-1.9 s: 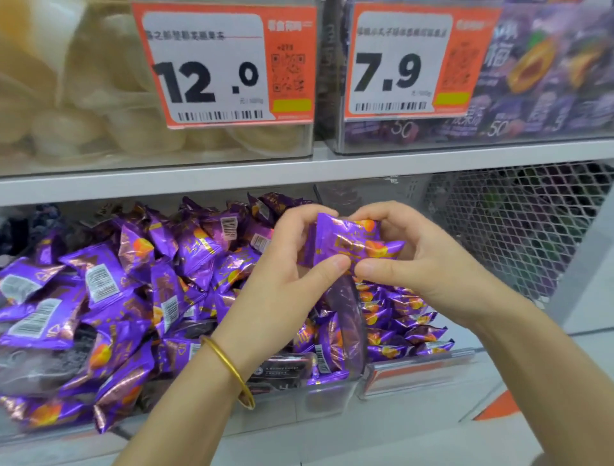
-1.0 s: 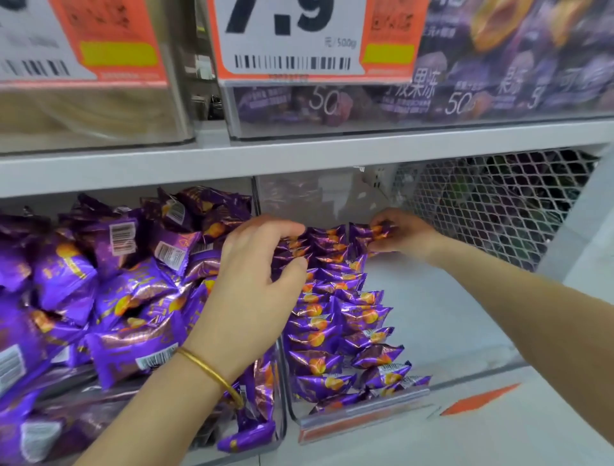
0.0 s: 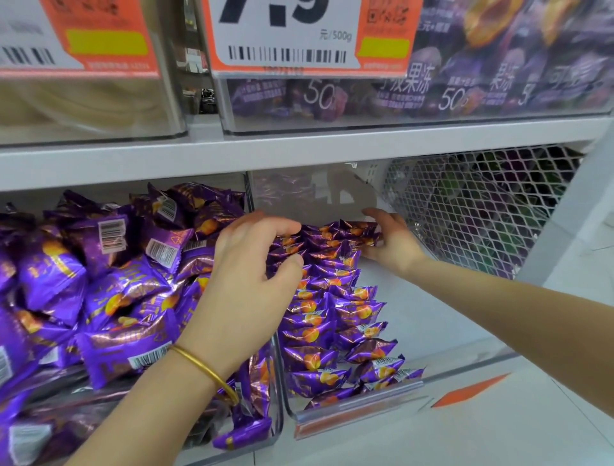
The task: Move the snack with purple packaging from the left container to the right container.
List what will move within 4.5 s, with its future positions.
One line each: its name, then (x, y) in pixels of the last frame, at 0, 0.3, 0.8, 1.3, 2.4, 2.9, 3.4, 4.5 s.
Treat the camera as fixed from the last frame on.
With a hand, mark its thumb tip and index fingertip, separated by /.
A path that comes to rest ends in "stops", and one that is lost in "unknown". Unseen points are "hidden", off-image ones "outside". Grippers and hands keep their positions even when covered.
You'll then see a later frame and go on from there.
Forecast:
bunch of purple snack packets: hidden hidden hidden (115, 350) (143, 271) (62, 358) (10, 352) (301, 296)
left hand: (296, 249)/(306, 215) (296, 249)/(306, 215) (230, 275)/(247, 237) outside (71, 366)/(52, 351) outside/(78, 318) outside/(18, 328) (313, 348)/(305, 267)
right hand: (358, 246)/(362, 209) (358, 248)/(378, 212) (346, 238)/(347, 205) (111, 365)/(102, 318) (140, 301)/(165, 260) (109, 362)/(38, 360) (34, 271)/(89, 259) (306, 391)/(273, 285)

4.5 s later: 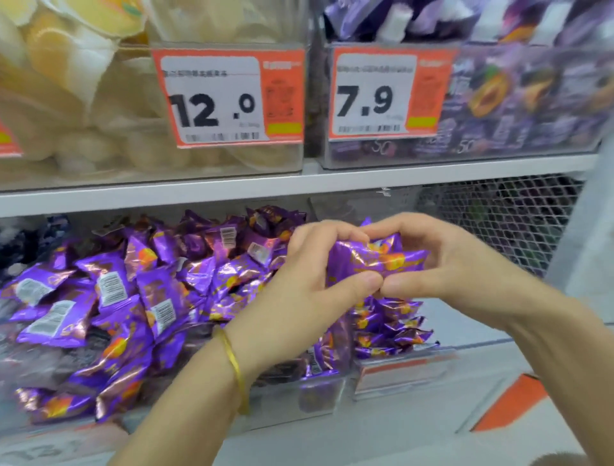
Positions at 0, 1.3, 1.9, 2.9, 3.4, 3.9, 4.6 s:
bunch of purple snack packets: (376, 258) (409, 272) stops
bunch of purple snack packets: hidden hidden hidden (271, 285) (298, 247) (274, 249) (267, 262)
left hand: (385, 283)/(376, 243) (374, 260)/(380, 237) (327, 245)/(338, 229) (258, 312)/(253, 254) (241, 276)/(228, 248) (260, 285)/(264, 250) (270, 259)/(271, 251)
right hand: (379, 315)/(361, 250) (406, 287)/(410, 253) (419, 265)/(421, 229) (276, 307)/(265, 267) (286, 252)/(284, 236) (292, 237)/(279, 250) (277, 273)/(280, 240)

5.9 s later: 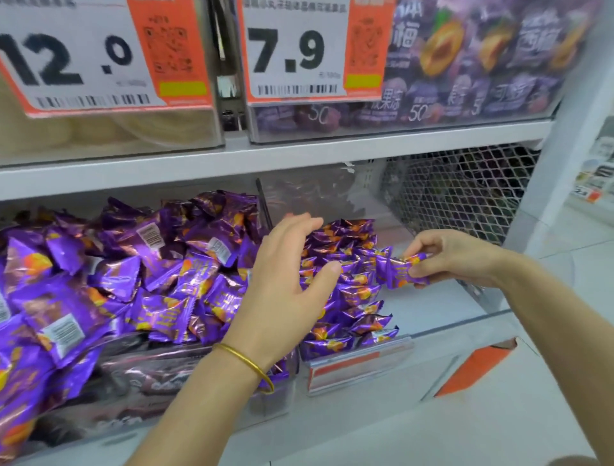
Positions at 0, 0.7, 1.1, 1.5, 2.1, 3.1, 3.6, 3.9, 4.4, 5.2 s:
bunch of purple snack packets: (403, 269) (393, 271) (390, 271) (390, 271) (387, 276) stops
bunch of purple snack packets: hidden hidden hidden hidden hidden (219, 292) (217, 264) (199, 277) (189, 281) (209, 283)
left hand: (337, 261)/(329, 216) (339, 264)/(333, 221) (339, 264)/(336, 222) (338, 265)/(333, 222) (294, 256)/(291, 218) (176, 315)/(183, 279) (168, 267)/(163, 255) (132, 229)/(198, 255) (177, 262)/(185, 267) (226, 287)/(217, 230)
right hand: (412, 277)/(408, 264) (396, 288)/(388, 268) (395, 294)/(389, 256) (392, 286)/(391, 252) (385, 268)/(392, 240) (206, 331)/(227, 281) (222, 276)/(221, 254) (215, 314)/(211, 272) (164, 288)/(153, 245) (204, 332)/(196, 251)

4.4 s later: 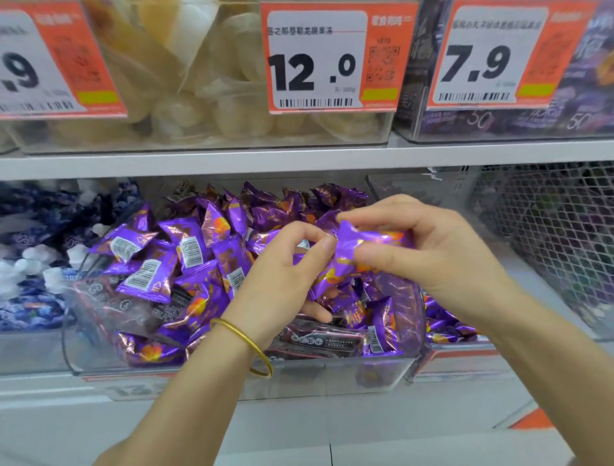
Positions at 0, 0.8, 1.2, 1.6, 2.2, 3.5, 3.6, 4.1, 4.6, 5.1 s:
bunch of purple snack packets: (355, 252) (373, 255) (446, 243) (554, 258) (516, 313) (507, 311) (508, 311) (517, 311) stops
left hand: (334, 236)/(335, 242) (387, 260)/(368, 214) (466, 272)/(444, 215) (546, 265)/(523, 220) (496, 299)/(499, 272) (494, 295)/(495, 272) (495, 294)/(497, 270) (489, 262)/(509, 250) (343, 283)/(313, 263) (317, 277)/(313, 237)
right hand: (354, 251)/(338, 218) (376, 292)/(362, 228) (443, 298)/(432, 186) (554, 293)/(543, 238) (526, 338)/(504, 295) (510, 331)/(530, 316) (511, 330)/(530, 310) (504, 260)/(515, 240) (345, 267)/(330, 214) (331, 274)/(328, 228)

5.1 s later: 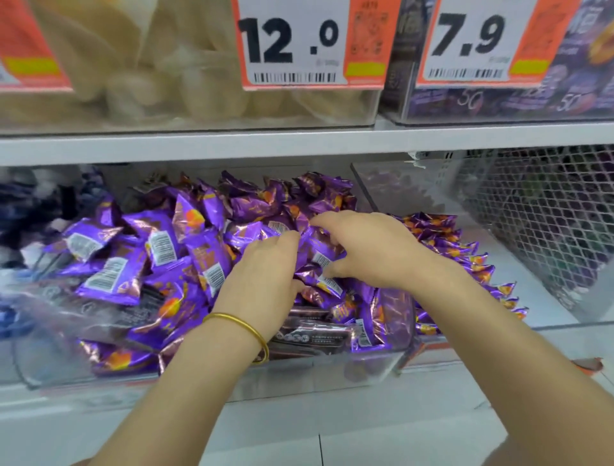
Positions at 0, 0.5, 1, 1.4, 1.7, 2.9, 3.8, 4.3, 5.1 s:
bunch of purple snack packets: (315, 248) (302, 223) (385, 219) (543, 242) (576, 303) (515, 316) (506, 316) (521, 325) (519, 318)
left hand: (301, 271)/(297, 229) (282, 221)/(279, 198) (395, 226)/(376, 189) (552, 265)/(523, 220) (509, 300)/(492, 298) (498, 306)/(476, 308) (494, 304)/(475, 307) (505, 291)/(490, 299) (280, 243)/(298, 228)
right hand: (316, 268)/(312, 219) (334, 223)/(335, 189) (401, 230)/(406, 173) (560, 263)/(543, 233) (589, 316)/(567, 291) (524, 330)/(534, 324) (522, 335)/(515, 305) (522, 313)/(532, 293) (290, 291)/(326, 268)

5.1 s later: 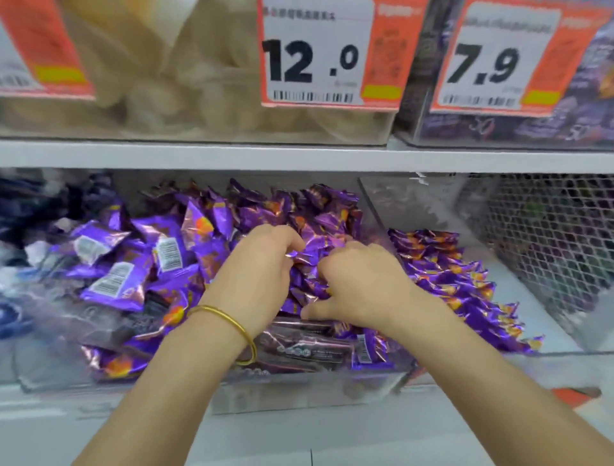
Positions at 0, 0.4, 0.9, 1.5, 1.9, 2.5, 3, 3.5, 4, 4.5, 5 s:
bunch of purple snack packets: (315, 250) (327, 249) (342, 246) (319, 255) (302, 245) (333, 246) (349, 226) (314, 241) (298, 234) (338, 244) (375, 245)
left hand: (285, 254)/(303, 239) (322, 230)/(326, 229) (330, 225)/(331, 252) (319, 269)/(317, 237) (298, 244)/(303, 225) (322, 271)/(321, 237) (308, 221)/(289, 266) (331, 241)/(335, 235) (312, 240)/(303, 222) (327, 229)/(341, 226) (394, 267)/(378, 223)
right hand: (293, 303)/(329, 281) (326, 258)/(340, 261) (332, 267)/(330, 220) (367, 242)/(357, 239) (349, 305)/(349, 271) (369, 231)/(363, 218) (367, 248)/(371, 198) (333, 259)/(326, 214) (327, 275)/(321, 244) (367, 240)/(369, 238) (388, 265)/(392, 223)

